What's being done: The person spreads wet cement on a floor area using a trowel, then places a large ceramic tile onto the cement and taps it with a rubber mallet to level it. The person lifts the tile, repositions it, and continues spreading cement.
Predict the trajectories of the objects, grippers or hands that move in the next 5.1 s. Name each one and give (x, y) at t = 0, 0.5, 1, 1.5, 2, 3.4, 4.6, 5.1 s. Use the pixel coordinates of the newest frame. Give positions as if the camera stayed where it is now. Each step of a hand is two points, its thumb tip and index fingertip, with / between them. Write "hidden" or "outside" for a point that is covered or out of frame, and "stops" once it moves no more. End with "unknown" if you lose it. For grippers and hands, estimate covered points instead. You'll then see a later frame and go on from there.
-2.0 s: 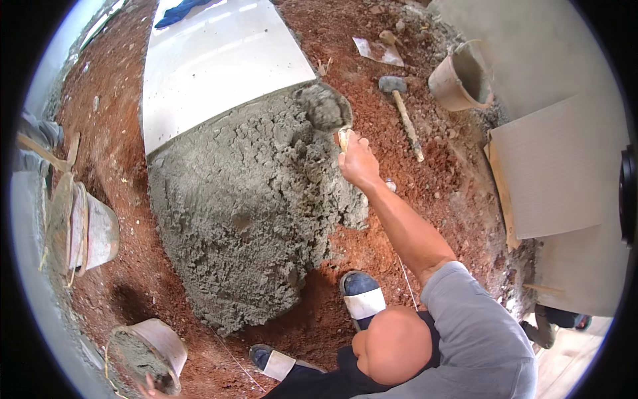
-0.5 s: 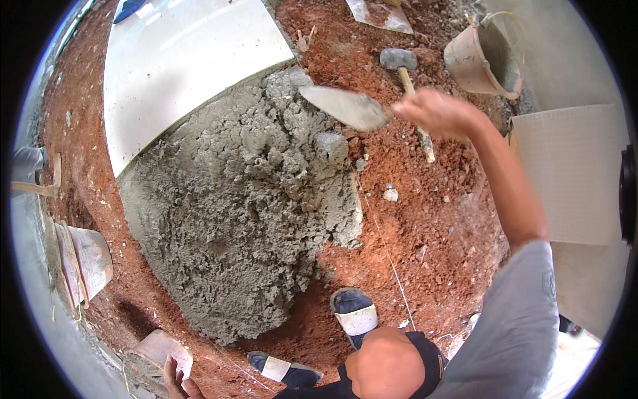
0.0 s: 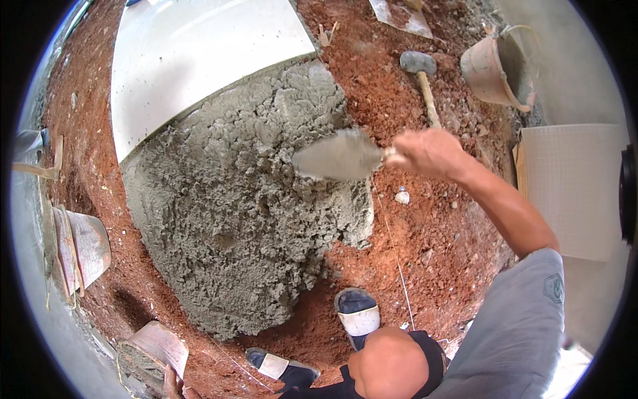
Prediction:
metal trowel with wooden handle: (351, 157) (370, 89) (356, 87) (371, 183) (344, 231) (156, 372) (394, 279) (410, 226)
left hand: (185, 386)/(167, 369) (183, 381)/(167, 366) (181, 378)/(166, 361) (194, 398)/(178, 381) outside outside outside outside
right hand: (388, 160)/(409, 153) (400, 86)/(406, 104) (390, 87)/(399, 106) (409, 184)/(412, 183) (374, 238)/(385, 230) (163, 372)/(158, 361) (387, 327)/(407, 309) (433, 255)/(439, 250)

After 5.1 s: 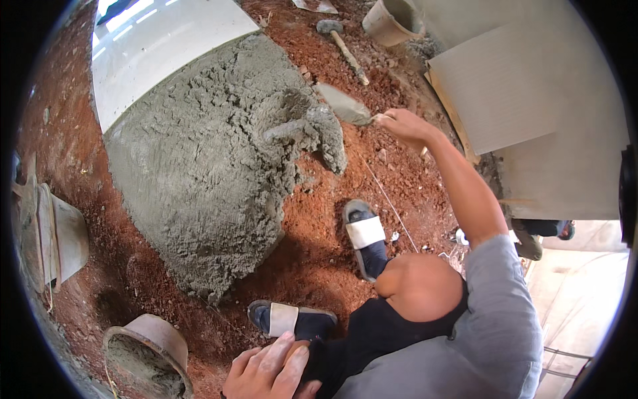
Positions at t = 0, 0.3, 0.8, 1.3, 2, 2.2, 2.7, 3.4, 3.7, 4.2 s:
metal trowel with wooden handle: (352, 110) (355, 149) (362, 127) (340, 120) (295, 156) (292, 166) (108, 341) (155, 362) (145, 357) (291, 157)
left hand: (311, 384)/(303, 349) (292, 359)/(268, 324) (291, 302)/(268, 271) (302, 284)/(276, 256) (325, 311)/(306, 269) (355, 325)/(332, 290) outside outside outside (337, 375)/(336, 340)
right hand: (378, 121)/(384, 125) (377, 164)/(386, 170) (381, 133)/(388, 139) (367, 125)/(366, 134) (325, 169)/(329, 167) (332, 172)/(337, 163) (115, 321)/(104, 306) (152, 352)/(151, 339) (163, 340)/(159, 327) (338, 166)/(327, 149)

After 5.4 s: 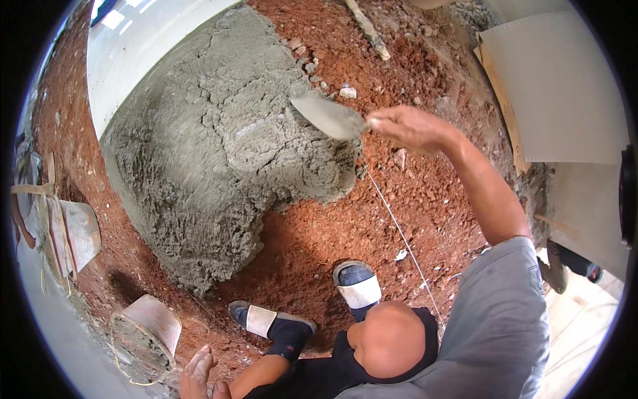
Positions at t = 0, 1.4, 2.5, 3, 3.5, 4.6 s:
metal trowel with wooden handle: (339, 120) (281, 225) (129, 325) (145, 356) (228, 274) (350, 201)
left hand: (217, 382)/(206, 356) (213, 327)/(207, 320) (209, 318)/(207, 325) (209, 321)/(205, 329) (205, 324)/(199, 332) (203, 325)/(199, 333)
right hand: (373, 125)/(368, 134) (311, 231)/(329, 222) (135, 320)/(126, 314) (157, 356)/(160, 346) (270, 292)/(254, 278) (360, 243)/(372, 224)

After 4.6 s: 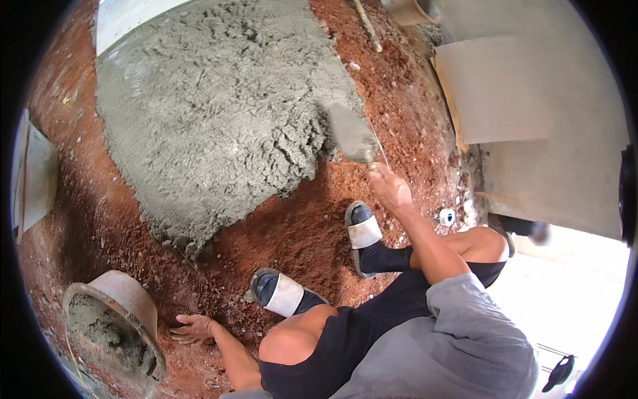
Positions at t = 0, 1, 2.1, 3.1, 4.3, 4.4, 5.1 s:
metal trowel with wooden handle: (357, 143) (319, 161) (187, 158) (255, 74) (117, 354) (116, 351) (119, 72)
right hand: (368, 175)/(372, 164) (333, 184)/(332, 194) (218, 165)/(238, 165) (267, 93)/(286, 89) (128, 339)/(129, 318) (130, 337)/(130, 314) (174, 89)/(159, 60)

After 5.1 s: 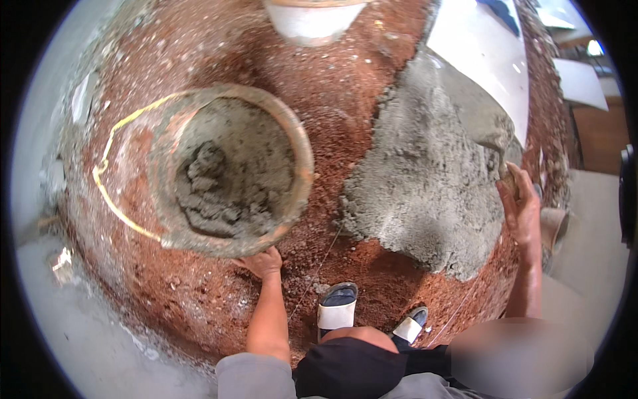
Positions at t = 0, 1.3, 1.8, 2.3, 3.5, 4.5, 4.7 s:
metal trowel with wooden handle: (490, 130) (460, 195) (501, 201) (462, 119) (507, 180) (439, 120) (492, 159)
left hand: (265, 237)/(243, 232) (269, 238)/(250, 224) (308, 127)/(287, 111) (306, 133)/(283, 119) stops
right hand: (500, 185)/(508, 164) (478, 243)/(473, 226) (496, 214)/(492, 214) (462, 133)/(458, 142) (501, 198)/(501, 204) (447, 145)/(445, 155) (494, 178)/(490, 184)

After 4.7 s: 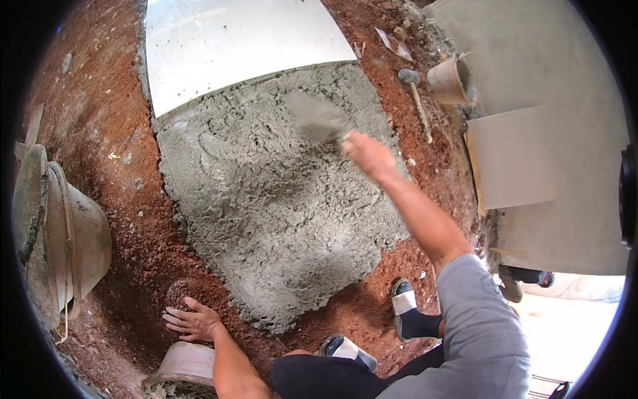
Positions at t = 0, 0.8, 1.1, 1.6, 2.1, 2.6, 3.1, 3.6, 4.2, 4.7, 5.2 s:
metal trowel with wooden handle: (327, 123) (324, 186) (382, 167) (398, 186) (325, 121) (223, 181) (266, 145) (306, 123) (187, 213) (211, 164) (332, 120)
right hand: (345, 142)/(348, 147) (354, 212)/(354, 197) (391, 187)/(391, 176) (401, 209)/(403, 199) (328, 131)/(322, 134) (251, 208)/(246, 189) (311, 161)/(305, 153) (316, 137)/(314, 137) (239, 242)/(245, 222) (250, 184)/(262, 173) (362, 148)/(369, 142)

